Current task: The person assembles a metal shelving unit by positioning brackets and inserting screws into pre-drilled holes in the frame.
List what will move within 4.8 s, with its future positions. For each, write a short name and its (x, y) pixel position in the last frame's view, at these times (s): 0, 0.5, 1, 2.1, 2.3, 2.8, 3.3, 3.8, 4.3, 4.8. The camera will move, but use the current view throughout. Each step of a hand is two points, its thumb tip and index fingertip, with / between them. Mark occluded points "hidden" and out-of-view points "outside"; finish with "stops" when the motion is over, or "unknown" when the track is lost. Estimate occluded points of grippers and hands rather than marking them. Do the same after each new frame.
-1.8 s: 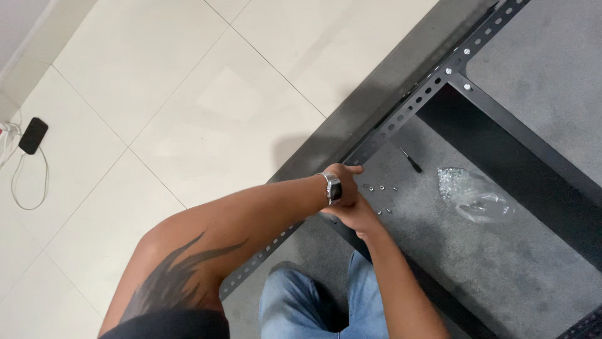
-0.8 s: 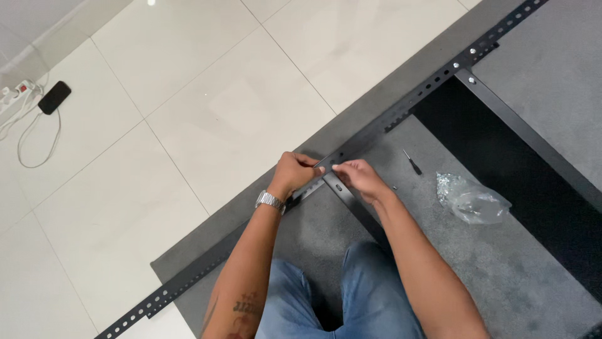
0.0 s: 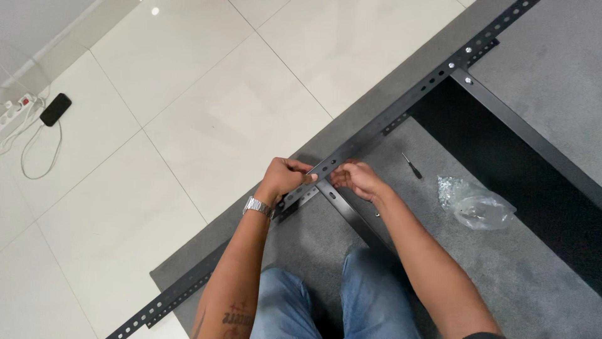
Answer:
left hand: (317, 178)/(313, 167) (316, 177)/(316, 164) (323, 178)/(338, 147) (312, 188)/(329, 178) (313, 194)/(333, 179) (321, 184)/(331, 177) (319, 196)/(338, 178) (342, 172)/(340, 172) (340, 174)/(340, 173) (324, 182)/(337, 179)
right hand: (339, 169)/(336, 169) (337, 176)/(331, 173) (337, 177)/(334, 172) (379, 200)/(377, 195) (381, 197)/(381, 196) (330, 184)/(329, 186) (335, 191)/(329, 185) (334, 188)/(330, 183) (328, 190)/(321, 174) (327, 189)/(321, 184)

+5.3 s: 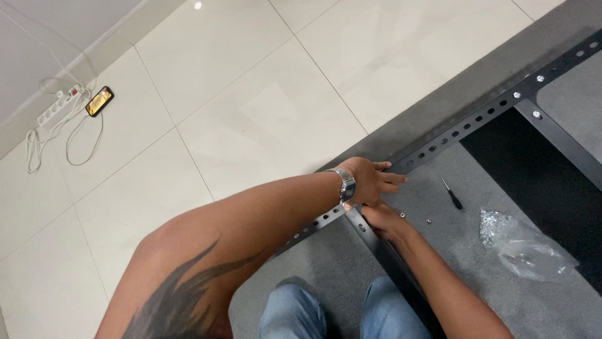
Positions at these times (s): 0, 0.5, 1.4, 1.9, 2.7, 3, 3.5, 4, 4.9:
left hand: (342, 214)/(371, 205) (340, 214)/(369, 206) (330, 209)/(371, 209) (338, 217)/(368, 204) (359, 212)/(363, 194) (349, 210)/(327, 181) (349, 201)/(327, 222) stops

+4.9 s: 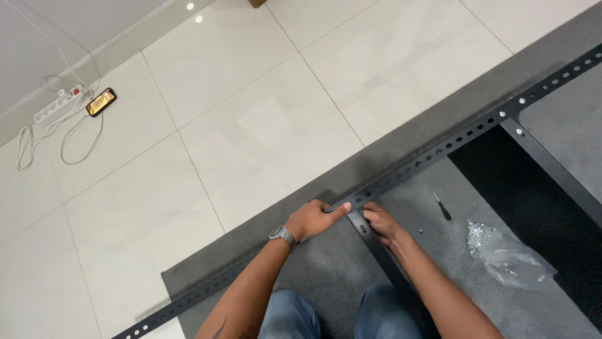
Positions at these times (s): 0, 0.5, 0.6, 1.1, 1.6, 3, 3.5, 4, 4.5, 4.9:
small black-handled screwdriver: (443, 207) (443, 207) (443, 207) (443, 207) (443, 207) (440, 211) (400, 227) (394, 227) (390, 230) (381, 212)
left hand: (347, 204)/(328, 226) (349, 203)/(328, 224) (349, 203)/(328, 225) (349, 201)/(327, 222) (349, 202)/(326, 223) (351, 202)/(330, 219) (347, 205)/(339, 214) (341, 199)/(338, 189) (359, 196)/(360, 192) (361, 217)/(361, 217)
right hand: (356, 215)/(359, 217) (360, 218)/(359, 218) (355, 215)/(357, 218) (359, 216)/(359, 217) (359, 218)/(358, 219) (438, 214)/(442, 205) (399, 220)/(399, 210) (397, 226)/(389, 220) (373, 229)/(376, 236) (376, 216)/(376, 203)

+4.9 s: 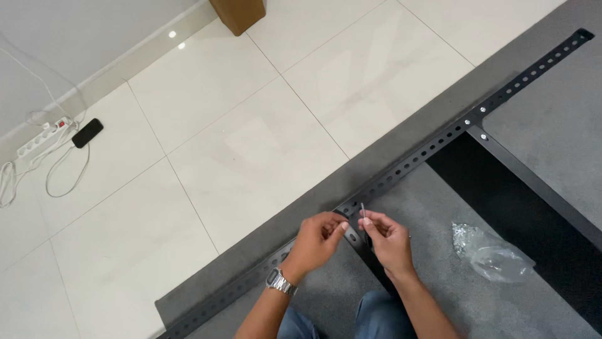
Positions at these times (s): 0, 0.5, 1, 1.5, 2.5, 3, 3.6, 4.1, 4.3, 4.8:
small black-handled screwdriver: (365, 218) (327, 213) (326, 215) (333, 216) hidden hidden hidden hidden hidden hidden
left hand: (347, 224)/(347, 224) (317, 215)/(313, 214) (314, 218)/(309, 221) (321, 216)/(314, 215) (311, 231)/(312, 223) (327, 216)/(317, 216) (323, 212)/(316, 216) (319, 218)/(314, 218) stops
right hand: (362, 223)/(361, 211) (352, 218)/(348, 213) (354, 215)/(340, 213) (332, 209)/(346, 223) (328, 208)/(338, 221) (329, 205)/(333, 215) stops

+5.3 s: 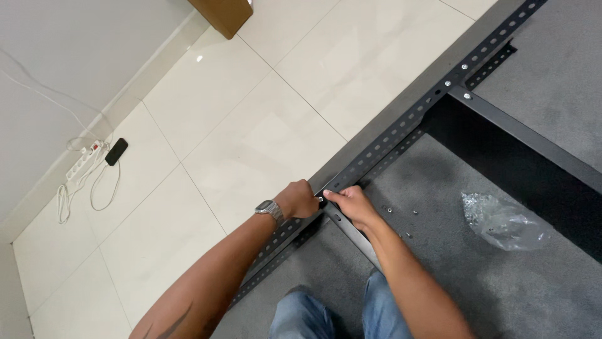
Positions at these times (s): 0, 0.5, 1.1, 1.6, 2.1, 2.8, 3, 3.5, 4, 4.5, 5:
left hand: (319, 202)/(313, 207) (320, 208)/(318, 205) (315, 198)/(309, 199) (327, 201)/(321, 208) (320, 195)/(314, 193) (324, 192)/(320, 197) (327, 197)/(323, 202) (322, 194)/(318, 198) (321, 199)/(317, 192) (323, 200)/(321, 204) (317, 194)/(312, 196)
right hand: (327, 194)/(331, 203) (327, 193)/(330, 201) (321, 191)/(335, 202) (335, 189)/(342, 198) (321, 191)/(337, 203) (330, 186)/(339, 195) (332, 186)/(338, 195) (329, 191)/(339, 201) stops

